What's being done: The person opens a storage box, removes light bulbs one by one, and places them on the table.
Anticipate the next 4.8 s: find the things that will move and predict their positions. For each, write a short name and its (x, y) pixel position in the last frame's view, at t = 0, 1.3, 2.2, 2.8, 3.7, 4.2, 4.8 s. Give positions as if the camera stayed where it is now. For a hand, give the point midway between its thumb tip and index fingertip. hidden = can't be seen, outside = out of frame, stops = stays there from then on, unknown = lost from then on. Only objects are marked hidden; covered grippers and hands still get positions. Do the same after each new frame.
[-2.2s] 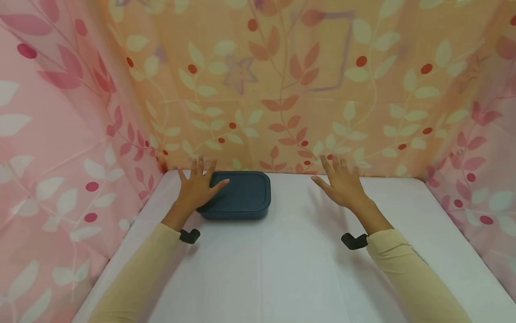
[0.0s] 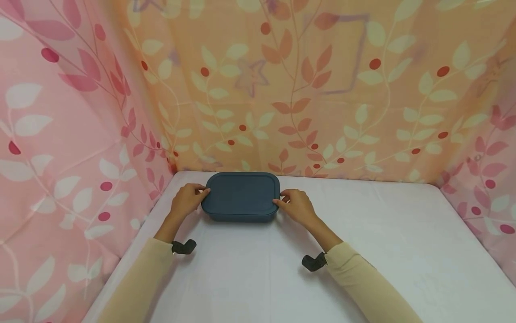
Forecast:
dark blue box lid: (241, 194) (241, 200) (241, 231) (243, 248) (242, 257) stops
left hand: (205, 190) (201, 197) (197, 226) (196, 242) (197, 251) stops
right hand: (276, 199) (279, 203) (284, 231) (287, 249) (287, 256) stops

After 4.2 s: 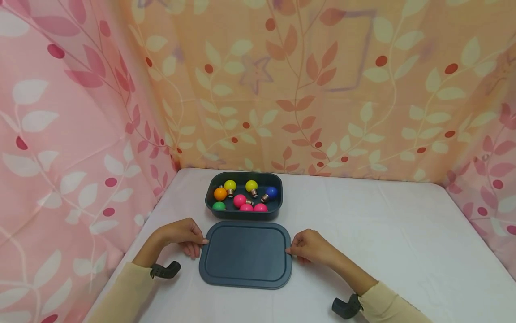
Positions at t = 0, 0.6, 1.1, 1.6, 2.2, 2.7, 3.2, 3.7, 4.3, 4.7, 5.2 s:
left hand: (202, 249) (201, 250) (198, 218) (199, 192) (206, 185) stops
right hand: (289, 255) (290, 255) (290, 239) (284, 228) (281, 226) (278, 225) (276, 226) (271, 219) (261, 203) (261, 205) (263, 208)

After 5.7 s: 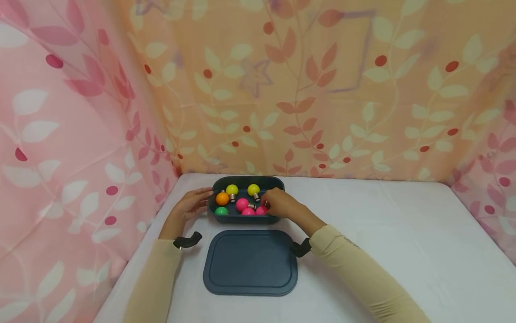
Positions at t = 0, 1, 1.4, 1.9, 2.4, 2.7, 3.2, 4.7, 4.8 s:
pink light bulb: (261, 211) (262, 209) (263, 203) (272, 197) (285, 188) (290, 184) (294, 184) (297, 192) (297, 192)
right hand: (262, 212) (260, 210) (260, 204) (270, 195) (283, 186) (289, 182) (294, 182) (298, 190) (298, 189)

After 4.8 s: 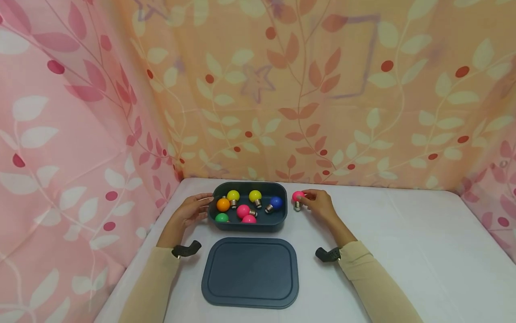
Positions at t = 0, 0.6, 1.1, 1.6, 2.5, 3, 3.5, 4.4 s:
right hand: (300, 196) (301, 195) (303, 186) (291, 186) (253, 208) (246, 213) (246, 220) (246, 218)

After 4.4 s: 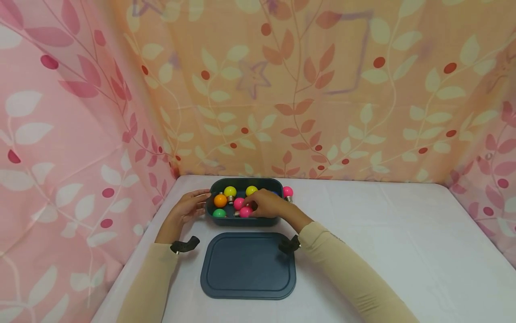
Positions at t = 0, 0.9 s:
pink light bulb: (245, 212) (256, 196)
right hand: (243, 213) (256, 196)

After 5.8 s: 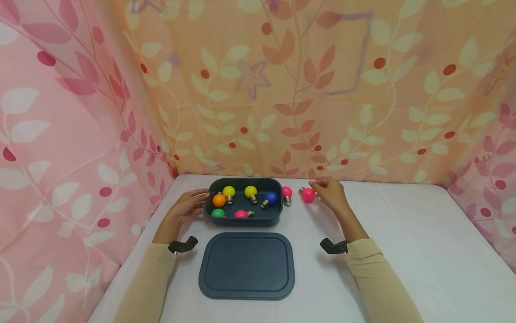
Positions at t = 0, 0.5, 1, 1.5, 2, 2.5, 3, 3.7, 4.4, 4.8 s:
pink light bulb: (242, 214) (242, 214) (242, 214) (242, 214) (242, 214) (242, 214) (241, 214) (243, 209) (251, 199) (263, 194)
right hand: (311, 184) (299, 184) (276, 196) (260, 203) (246, 210) (241, 214) (239, 216) (240, 211) (249, 200) (261, 195)

